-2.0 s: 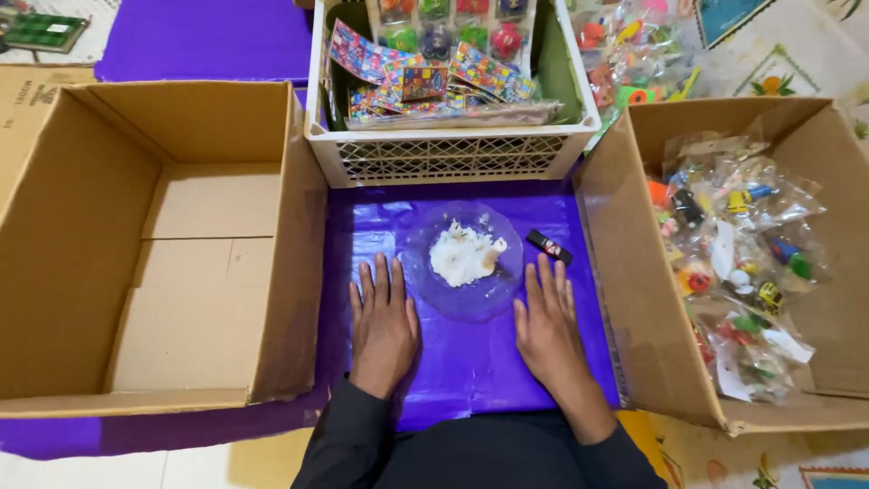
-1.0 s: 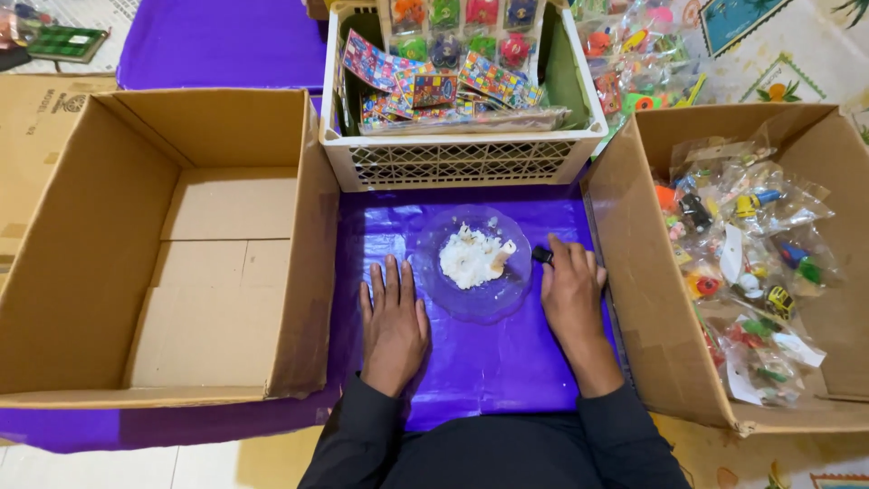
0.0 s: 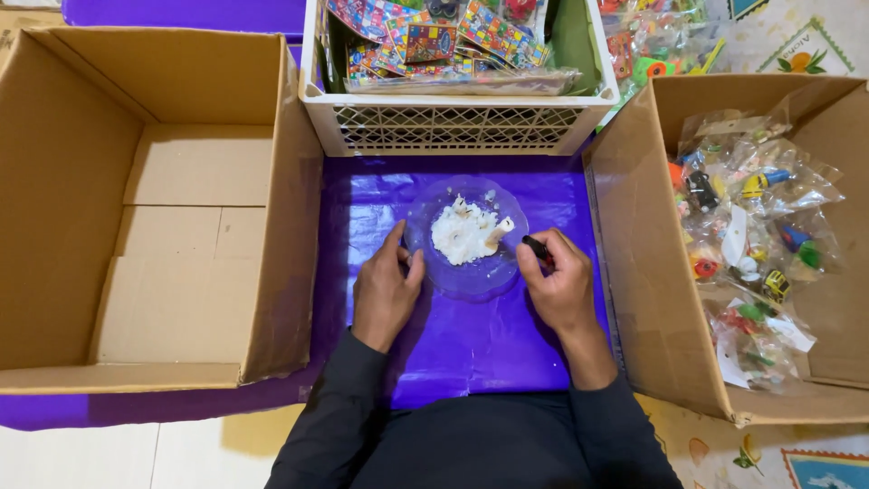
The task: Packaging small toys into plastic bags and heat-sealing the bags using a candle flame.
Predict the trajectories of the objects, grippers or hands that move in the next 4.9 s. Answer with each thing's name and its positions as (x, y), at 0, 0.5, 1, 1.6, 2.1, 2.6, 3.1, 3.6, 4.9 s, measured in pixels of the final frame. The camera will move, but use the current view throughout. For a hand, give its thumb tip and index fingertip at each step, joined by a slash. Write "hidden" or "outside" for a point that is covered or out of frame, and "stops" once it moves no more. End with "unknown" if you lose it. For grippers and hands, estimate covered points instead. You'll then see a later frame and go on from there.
right hand: (518, 245)/(525, 252) (519, 233)/(537, 210) (518, 239)/(538, 203) (514, 241)/(540, 196) (515, 239)/(539, 195) (517, 237)/(539, 197) (518, 237)/(536, 200) (517, 238)/(535, 198) (518, 237)/(532, 235)

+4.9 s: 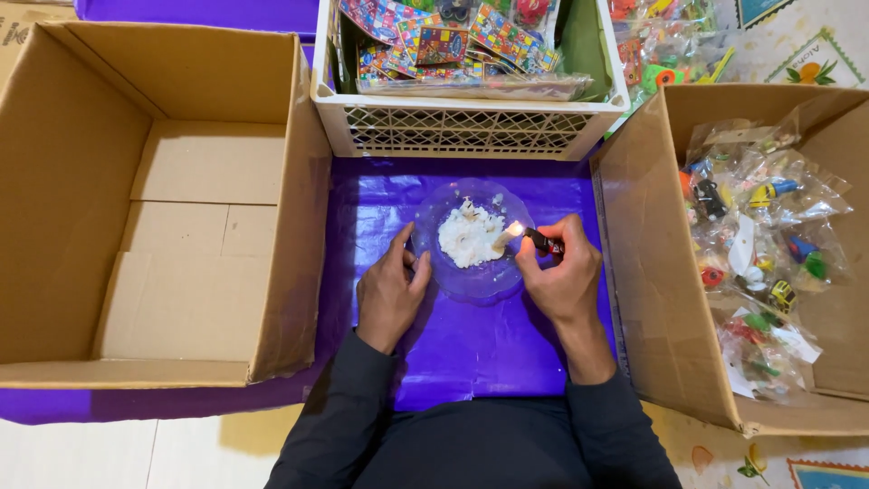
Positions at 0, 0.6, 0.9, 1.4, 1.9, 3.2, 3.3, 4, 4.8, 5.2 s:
left hand: (427, 261)/(413, 229) (427, 261)/(413, 232) (427, 261)/(412, 231) (426, 261)/(412, 232) (428, 261)/(413, 232) (427, 262)/(413, 231) (426, 261)/(413, 231) (424, 258)/(408, 225) (433, 256)/(405, 216) (440, 232)/(416, 199)
right hand: (527, 241)/(541, 239) (527, 238)/(546, 235) (526, 238)/(543, 234) (528, 237)/(547, 234) (530, 240)/(549, 236) (551, 244)/(559, 228) (550, 248)/(555, 234) (551, 254)/(546, 238) (523, 268)/(524, 270) (494, 283)/(508, 283)

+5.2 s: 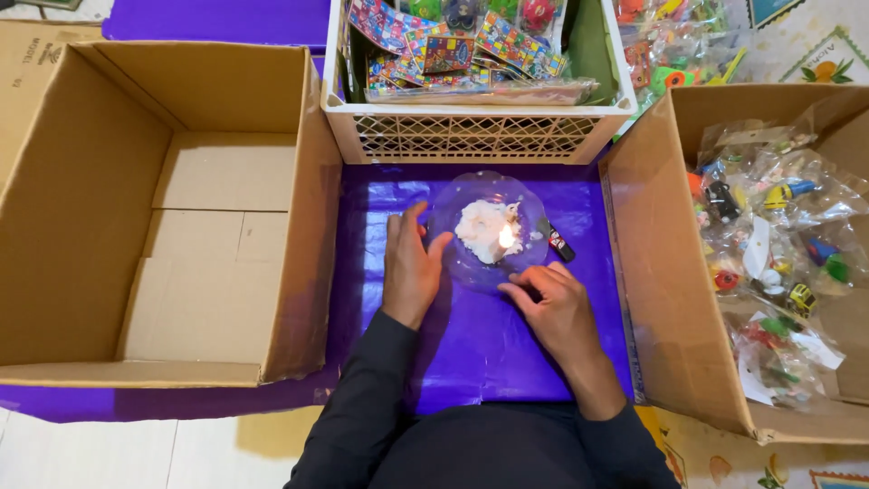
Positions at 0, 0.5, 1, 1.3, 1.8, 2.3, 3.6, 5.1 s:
clear bag of red and green toys: (774, 333) (774, 333) (774, 333) (774, 333) (774, 333) (774, 333) (750, 331) (788, 331)
left hand: (448, 237)/(424, 204) (447, 244)/(428, 200) (445, 246)/(422, 207) (446, 246)/(420, 210) (399, 268)/(381, 216) (430, 258)/(409, 231) (608, 364)/(625, 343) (805, 345)/(815, 269)
right hand: (501, 287)/(516, 287) (512, 262)/(515, 269) (567, 251)/(553, 256) (558, 267)/(569, 250) (565, 289)/(557, 257) (547, 279)/(549, 269) (809, 353)/(788, 299) outside/(852, 280)

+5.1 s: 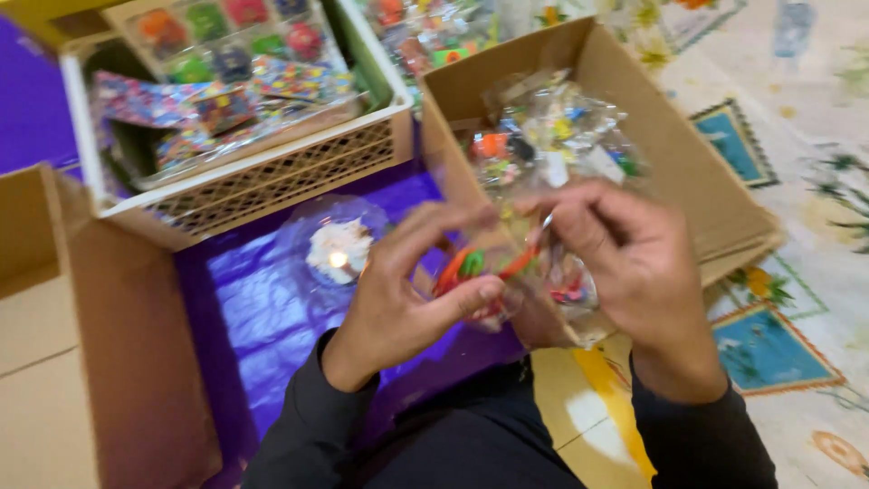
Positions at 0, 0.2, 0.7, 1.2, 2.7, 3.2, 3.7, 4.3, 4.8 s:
clear bag of red and green toys: (485, 278) (417, 333) (358, 361) (343, 396) (401, 372) stops
left hand: (502, 284)/(494, 215) (423, 330)/(425, 280) (361, 367)/(353, 320) (330, 383)/(348, 354) (382, 352)/(357, 338) (395, 359)/(383, 318) (403, 362)/(385, 317) (390, 358)/(376, 318) (375, 350)/(375, 320)
right hand: (555, 214)/(524, 212) (459, 256)/(452, 255) (390, 316)/(388, 295) (378, 317)/(357, 280) (402, 313)/(402, 301) (396, 324)/(387, 314) (397, 325)/(390, 312) (418, 315)/(411, 309) (406, 325)/(396, 307)

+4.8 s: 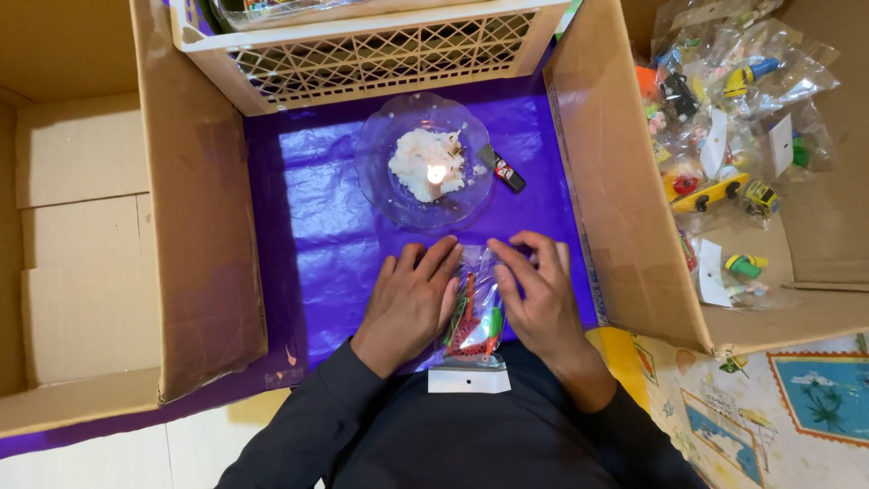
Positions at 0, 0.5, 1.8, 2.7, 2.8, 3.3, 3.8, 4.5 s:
left hand: (456, 284)/(461, 252) (453, 286)/(456, 250) (444, 286)/(448, 245) (462, 295)/(454, 247) (457, 292)/(452, 249) (444, 290)/(442, 252) (439, 283)/(439, 252) (435, 282)/(439, 253)
right hand: (500, 268)/(492, 245) (512, 261)/(503, 250) (494, 259)/(492, 254) (502, 261)/(497, 250) (504, 262)/(499, 250) (511, 262)/(504, 252) (459, 271)/(455, 251) (511, 265)/(504, 250)

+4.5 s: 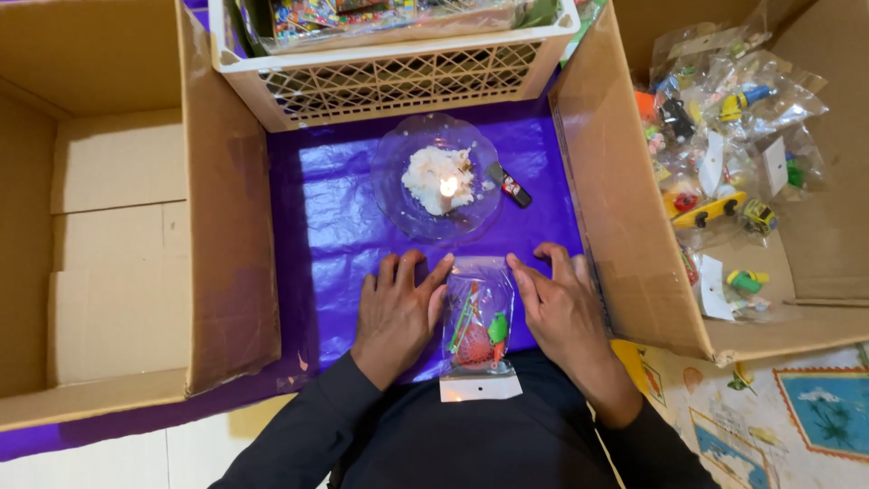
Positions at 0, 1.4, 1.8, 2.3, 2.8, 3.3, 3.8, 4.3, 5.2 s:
left hand: (445, 290)/(449, 262) (454, 280)/(449, 261) (482, 271)/(497, 252) (489, 263)/(486, 264) (477, 269)/(469, 264) (468, 265)/(469, 264) (469, 277)/(467, 270) (462, 278)/(464, 277) (460, 281)/(459, 284)
right hand: (518, 274)/(511, 260) (494, 270)/(507, 248) (519, 272)/(517, 256) (527, 261)/(521, 255) (508, 263)/(504, 260) (506, 262)/(502, 255) (506, 271)/(503, 262) (511, 274)/(501, 270) (517, 282)/(507, 281)

